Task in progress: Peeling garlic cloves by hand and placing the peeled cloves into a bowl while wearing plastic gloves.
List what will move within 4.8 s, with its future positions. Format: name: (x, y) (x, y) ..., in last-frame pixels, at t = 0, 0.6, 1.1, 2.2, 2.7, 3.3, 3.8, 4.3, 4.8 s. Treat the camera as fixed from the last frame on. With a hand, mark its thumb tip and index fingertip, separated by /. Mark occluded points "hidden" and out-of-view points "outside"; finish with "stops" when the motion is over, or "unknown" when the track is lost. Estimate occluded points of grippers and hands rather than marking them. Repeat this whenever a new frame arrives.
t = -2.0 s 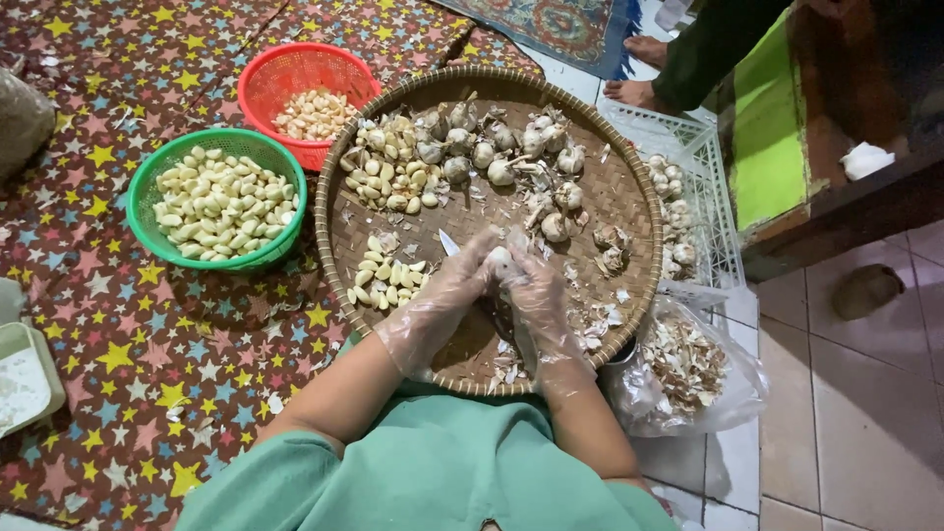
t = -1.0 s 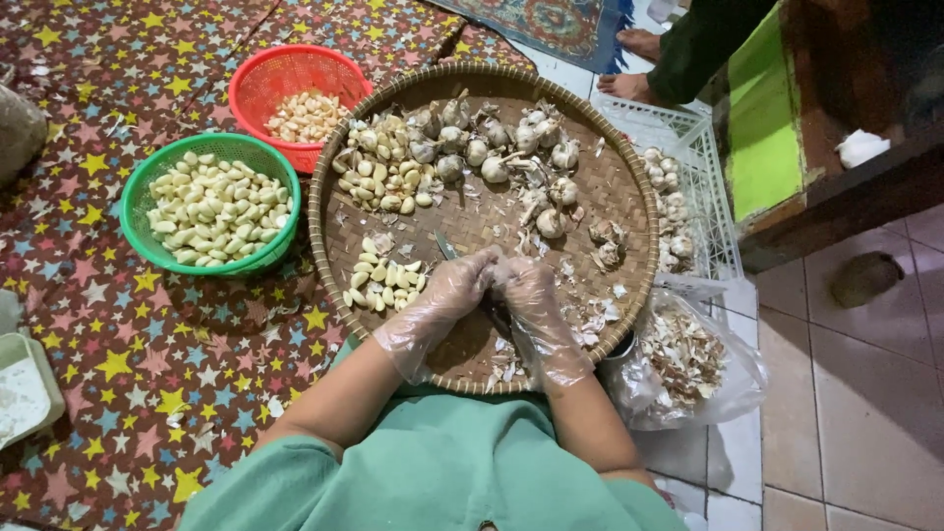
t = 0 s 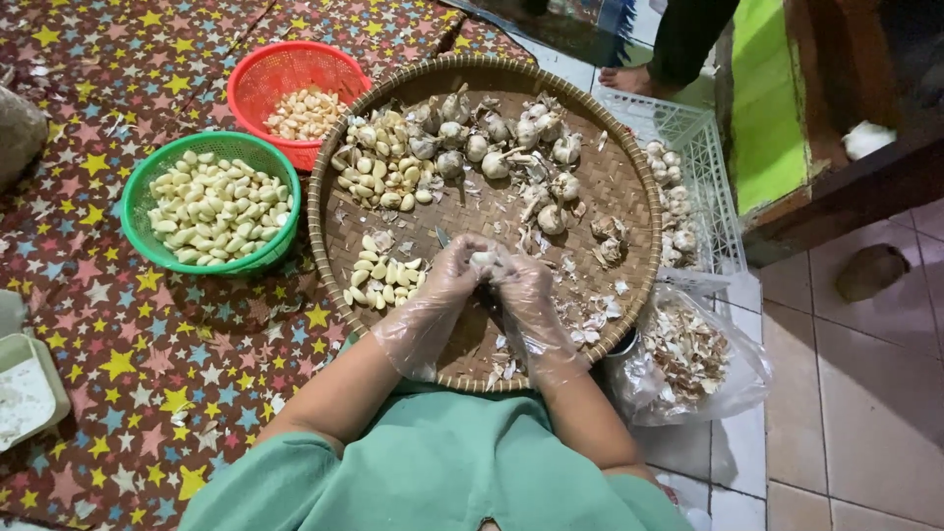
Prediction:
garlic bulb: (487, 264) (489, 265) (488, 253) (495, 272) (490, 276) (489, 276) (512, 270) stops
left hand: (494, 267)/(487, 241) (495, 264)/(490, 237) (483, 249)/(488, 234) (514, 285)/(523, 254) (506, 279)/(524, 264) (515, 277)/(523, 273) (508, 282)/(516, 243) (498, 265)/(511, 253) (520, 258)/(523, 255)
right hand: (485, 263)/(489, 271) (488, 259)/(494, 268) (518, 258)/(520, 258) (481, 268)/(489, 257) (483, 275)/(485, 246) (483, 265)/(478, 269) (513, 254)/(502, 246) (510, 256)/(501, 240) (502, 256)/(504, 254)

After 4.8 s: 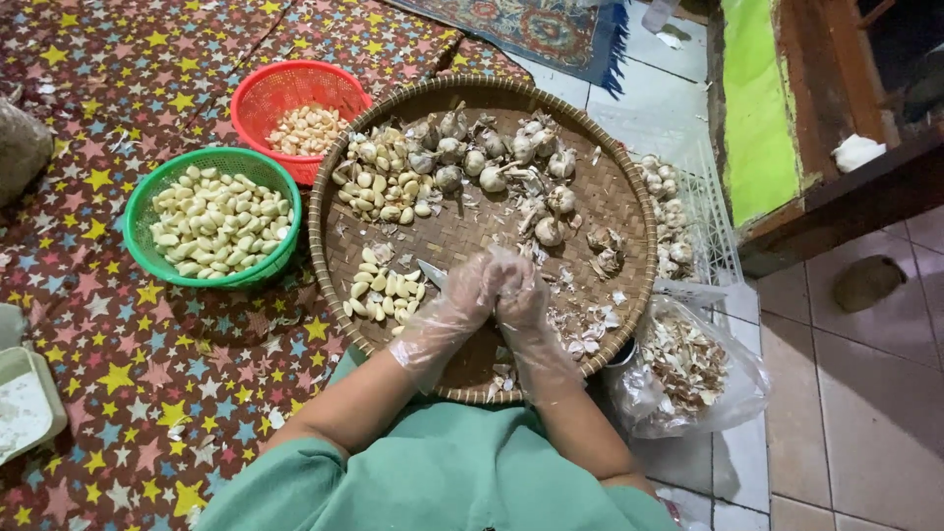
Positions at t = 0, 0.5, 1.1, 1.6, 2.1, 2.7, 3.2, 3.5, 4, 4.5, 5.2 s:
left hand: (519, 262)/(522, 260) (507, 260)/(506, 261) (529, 258)/(521, 268) (530, 259)/(534, 278) (521, 261)/(515, 257) (508, 252)/(508, 274) (501, 242)/(496, 267) (498, 253)/(486, 259) (505, 262)/(518, 243) (499, 271)/(505, 270) (508, 256)/(511, 265)
right hand: (502, 261)/(504, 259) (510, 263)/(511, 267) (508, 268)/(510, 275) (510, 255)/(506, 264) (501, 257)/(499, 245) (507, 249)/(497, 254) (497, 257)/(492, 255) (521, 249)/(521, 232) (493, 258)/(506, 259) (489, 268)/(497, 271) (492, 259)/(494, 273)

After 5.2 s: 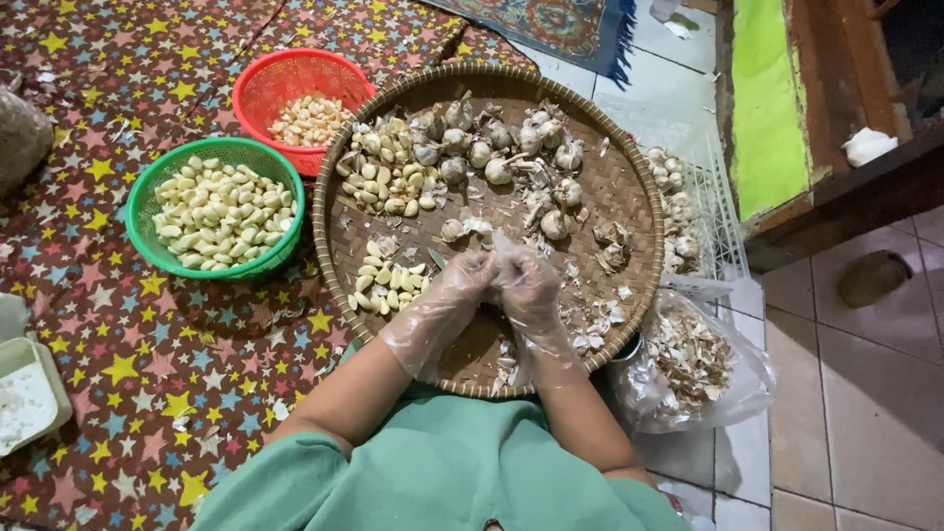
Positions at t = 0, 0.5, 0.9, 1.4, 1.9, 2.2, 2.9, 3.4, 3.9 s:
garlic bulb: (494, 268) (488, 276) (495, 276) (499, 274) (494, 264) (474, 264) (475, 258) (483, 266) (480, 266)
small paring knife: (478, 296) (478, 296) (478, 296) (478, 296) (478, 296) (478, 296) (501, 260) (501, 269) (493, 275)
left hand: (510, 251)/(513, 260) (498, 272)/(518, 281) (510, 283)/(520, 295) (499, 276)/(500, 275) (500, 253)/(494, 252) (482, 239)/(473, 242) (469, 243)/(481, 224) (483, 266)/(499, 257) (485, 269)/(494, 275)
right hand: (494, 254)/(496, 269) (491, 269)/(492, 269) (479, 277)/(486, 259) (497, 279)/(498, 279) (495, 270)/(501, 281) (499, 278)/(499, 256) (502, 286)/(498, 280) (493, 276)/(492, 273) (492, 292)/(488, 287)

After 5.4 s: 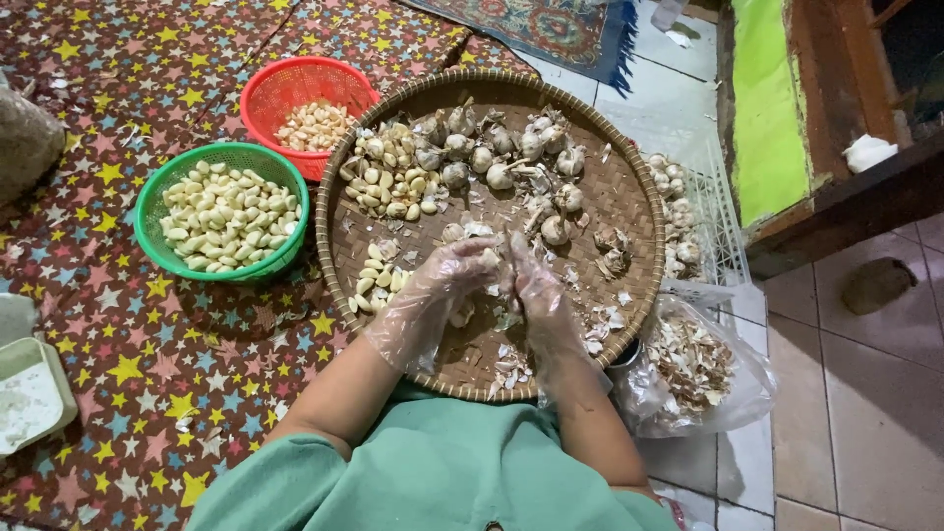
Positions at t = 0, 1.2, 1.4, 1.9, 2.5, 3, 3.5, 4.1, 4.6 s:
left hand: (494, 266)/(500, 242) (489, 264)/(494, 247) (490, 265)/(492, 251) (489, 254)/(494, 239) (508, 272)/(518, 249) (489, 274)/(498, 259) (488, 283)/(504, 261) (496, 276)/(509, 259) (488, 263)/(495, 252)
right hand: (518, 272)/(511, 244) (506, 280)/(496, 268) (512, 272)/(503, 262) (503, 282)/(497, 267) (531, 273)/(528, 256) (509, 277)/(502, 261) (517, 277)/(512, 269) stops

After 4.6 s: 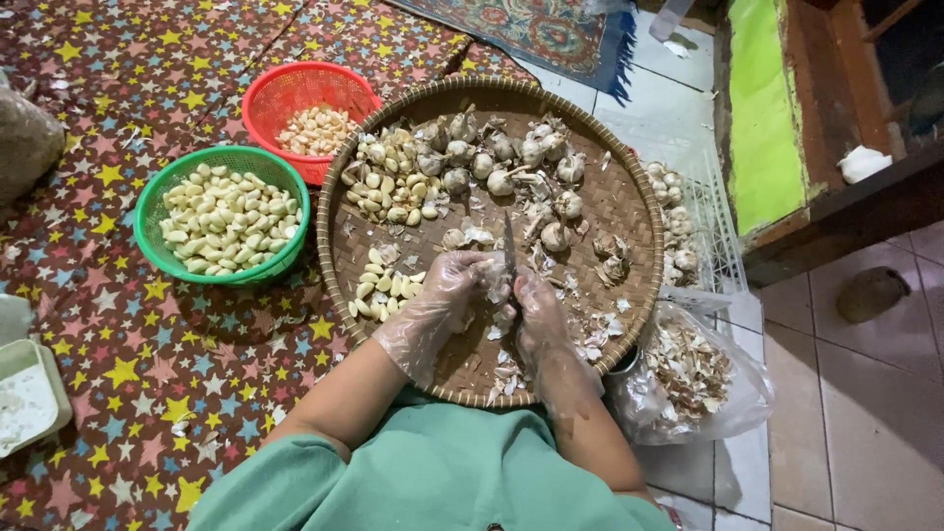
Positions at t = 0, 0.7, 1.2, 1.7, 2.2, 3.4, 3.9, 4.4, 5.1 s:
garlic bulb: (494, 273) (496, 273) (491, 259) (494, 273) (489, 246) (493, 266) (497, 271) (496, 264) (492, 265)
small paring knife: (510, 264) (508, 259) (512, 261) (512, 263) (537, 252) (505, 266) (539, 259) (512, 270) (514, 264)
left hand: (490, 265)/(498, 255) (512, 282)/(511, 252) (488, 258)/(493, 251) (500, 278)/(508, 252) (480, 246)/(484, 232) (495, 257)/(498, 263) (501, 271)/(509, 257) (494, 272)/(499, 256) (495, 263)/(493, 255)
right hand: (521, 274)/(514, 265) (518, 272)/(510, 266) (524, 266)/(510, 256) (527, 264)/(520, 268) (544, 259)/(534, 259) (515, 284)/(506, 263) (550, 275)/(536, 266) (513, 290)/(507, 261) (531, 273)/(512, 262)

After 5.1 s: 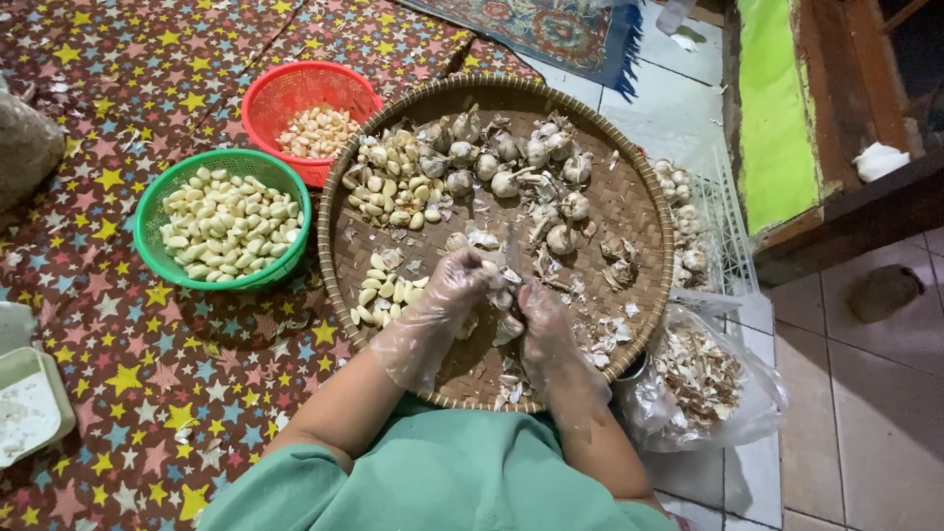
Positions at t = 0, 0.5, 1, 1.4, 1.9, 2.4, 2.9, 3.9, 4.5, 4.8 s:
small paring knife: (513, 271) (523, 272) (511, 274) (500, 279) (506, 273) (499, 282) (510, 275) (505, 284) (503, 285) (497, 284)
left hand: (494, 271)/(492, 262) (484, 257)/(483, 247) (483, 259)/(483, 249) (488, 271)/(490, 257) (488, 268)/(493, 251) (494, 273)/(495, 247) (493, 268)/(494, 239) (481, 264)/(489, 271) (494, 273)/(490, 262) (493, 272)/(491, 264)
right hand: (530, 280)/(512, 269) (531, 282)/(525, 272) (519, 289)/(510, 260) (515, 296)/(511, 266) (521, 289)/(507, 270) (513, 290)/(504, 271) (511, 293)/(510, 273) stops

